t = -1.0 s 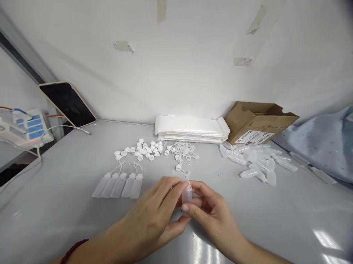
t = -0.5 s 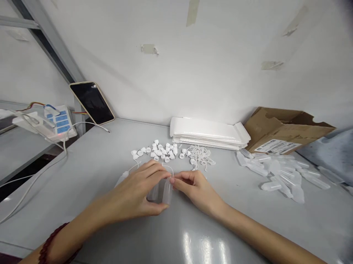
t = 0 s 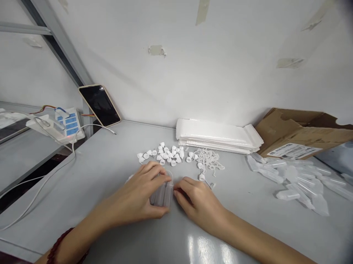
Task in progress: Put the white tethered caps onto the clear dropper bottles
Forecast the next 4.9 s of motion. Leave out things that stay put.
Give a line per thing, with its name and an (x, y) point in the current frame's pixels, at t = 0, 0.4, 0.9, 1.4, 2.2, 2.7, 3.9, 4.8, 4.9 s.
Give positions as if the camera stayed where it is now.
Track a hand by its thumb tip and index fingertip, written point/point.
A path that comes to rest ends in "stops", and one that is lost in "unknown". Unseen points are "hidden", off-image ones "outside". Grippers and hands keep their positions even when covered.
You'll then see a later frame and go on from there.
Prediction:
clear dropper bottle: hidden hidden hidden hidden (266, 189) (246, 208) (238, 222) (244, 227) (241, 226)
white tethered cap: hidden hidden hidden hidden (207, 179) (218, 194) (231, 214) (240, 206) (238, 208)
left hand: (164, 203)/(172, 184) (162, 202)/(172, 185) (162, 201)/(170, 181) (207, 193)/(209, 194) (206, 180)/(208, 185) (216, 200)/(222, 205) (224, 216)/(230, 228) (235, 231)/(242, 207) (243, 241)/(249, 210)
right hand: (178, 192)/(173, 196) (178, 191)/(168, 188) (200, 184)/(191, 185) (282, 183)/(271, 183) (263, 192)/(260, 184) (235, 213)/(238, 205) (235, 234)/(225, 201) (243, 206)/(235, 217) (242, 209)/(235, 217)

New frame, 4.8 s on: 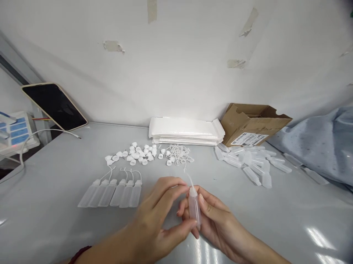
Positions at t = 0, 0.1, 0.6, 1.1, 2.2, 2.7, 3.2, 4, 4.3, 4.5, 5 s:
clear dropper bottle: (194, 209) (192, 209) (188, 210) (160, 200) (144, 194) (143, 193) (145, 193) (155, 196) (150, 195) (148, 192) (143, 193)
white tethered cap: (193, 191) (191, 194) (190, 193) (163, 187) (146, 182) (145, 181) (148, 182) hidden hidden hidden (143, 182)
clear dropper bottle: hidden hidden hidden hidden (217, 153) (217, 153) (217, 153) (220, 154) (220, 154) (223, 154) (193, 187)
left hand: (188, 214)/(191, 192) (194, 221)/(196, 194) (184, 211)/(195, 199) (155, 209)/(170, 189) (138, 204)/(150, 180) (137, 203)/(149, 181) (141, 205)/(150, 176) (159, 208)/(166, 187) (149, 202)/(158, 189) (143, 201)/(155, 185) (142, 203)/(146, 184)
right hand: (196, 191)/(188, 202) (195, 194)/(187, 203) (192, 199)/(180, 198) (174, 199)/(166, 199) (179, 195)/(175, 203) (199, 179)/(192, 188) (220, 160)/(217, 160) (219, 157)/(215, 155) (223, 156)/(216, 156) (223, 155)/(219, 150) (189, 187)/(184, 174)

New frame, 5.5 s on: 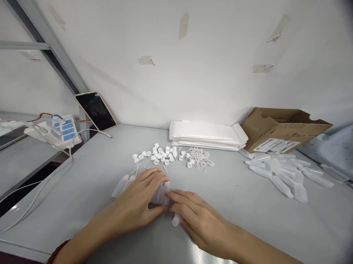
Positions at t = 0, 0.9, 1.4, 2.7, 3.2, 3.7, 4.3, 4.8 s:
clear dropper bottle: (178, 219) (178, 203) (178, 204) (192, 200) (219, 190) (223, 188) (215, 206) (215, 209)
white tethered cap: hidden hidden hidden hidden hidden (204, 155) (206, 187) (211, 201)
left hand: (162, 203)/(169, 183) (164, 200)/(171, 184) (161, 203)/(170, 184) (175, 190)/(179, 173) (203, 164)/(204, 167) (208, 154)/(206, 159) (198, 192)/(212, 193) (197, 227)/(213, 215)
right hand: (182, 219)/(168, 213) (179, 205)/(170, 201) (178, 206)/(170, 202) (191, 203)/(181, 197) (214, 191)/(207, 189) (217, 189)/(210, 188) (205, 210)/(200, 204) (206, 214)/(197, 202)

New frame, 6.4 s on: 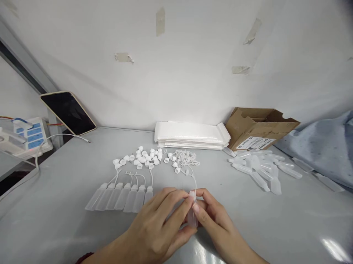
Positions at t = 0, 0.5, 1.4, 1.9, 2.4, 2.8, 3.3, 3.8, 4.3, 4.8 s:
clear dropper bottle: (192, 211) (189, 219) (168, 207) (160, 202) (155, 202) stops
white tethered cap: (192, 195) (189, 203) (171, 193) (162, 189) (158, 191) stops
left hand: (191, 215)/(196, 201) (187, 224)/(196, 205) (161, 213)/(174, 195) (157, 212)/(165, 192) (150, 212)/(160, 194) (149, 213)/(159, 192) (150, 214)/(162, 189) (148, 212)/(161, 193) (149, 211)/(160, 190) (149, 213)/(161, 188)
right hand: (193, 201)/(186, 203) (189, 198)/(184, 211) (182, 227)/(174, 194) (178, 230)/(168, 193) (176, 234)/(162, 200) (177, 233)/(164, 201) (177, 230)/(165, 201) (177, 230)/(166, 199) (178, 229)/(165, 200) (179, 222)/(170, 196)

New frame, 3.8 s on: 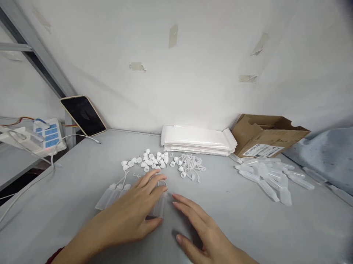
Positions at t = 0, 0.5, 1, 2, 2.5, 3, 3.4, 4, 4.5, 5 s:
clear dropper bottle: hidden hidden (251, 176) (250, 176) (218, 189) (199, 210) (201, 209) (201, 212) stops
white tethered cap: hidden hidden hidden (198, 182) (189, 192) (192, 201) (194, 200) (194, 204) stops
left hand: (155, 214)/(167, 196) (155, 214)/(167, 193) (156, 216)/(168, 191) (194, 184)/(195, 192) (183, 197)/(191, 199) (186, 202)/(195, 205) (186, 204)/(198, 203) (188, 206)/(190, 201) (190, 205)/(193, 208) (191, 205)/(196, 206)
right hand: (184, 235)/(173, 203) (184, 234)/(173, 204) (186, 227)/(176, 199) (255, 178)/(247, 171) (217, 190)/(213, 177) (199, 218)/(192, 204) (202, 216)/(197, 199) (200, 221)/(194, 201) (201, 221)/(195, 204) (203, 220)/(195, 204)

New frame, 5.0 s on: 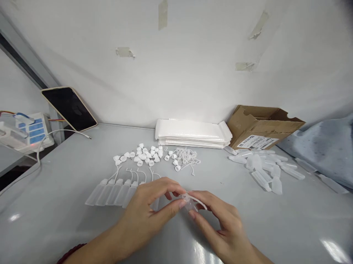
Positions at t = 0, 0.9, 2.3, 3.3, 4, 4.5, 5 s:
clear dropper bottle: (190, 206) (194, 213) (176, 205) (161, 193) (163, 197) stops
white tethered cap: (186, 198) (193, 195) (179, 190) (164, 183) (165, 187) stops
left hand: (182, 198)/(188, 199) (186, 223)/(195, 196) (170, 206)/(183, 193) (153, 206)/(164, 198) (170, 195)/(172, 186) (194, 159)/(190, 158) (189, 156)/(190, 160)
right hand: (195, 212)/(186, 197) (199, 210)/(187, 195) (187, 208)/(183, 187) (189, 206)/(186, 188) (243, 167)/(240, 161) (251, 168)/(250, 162) (243, 164)/(232, 157)

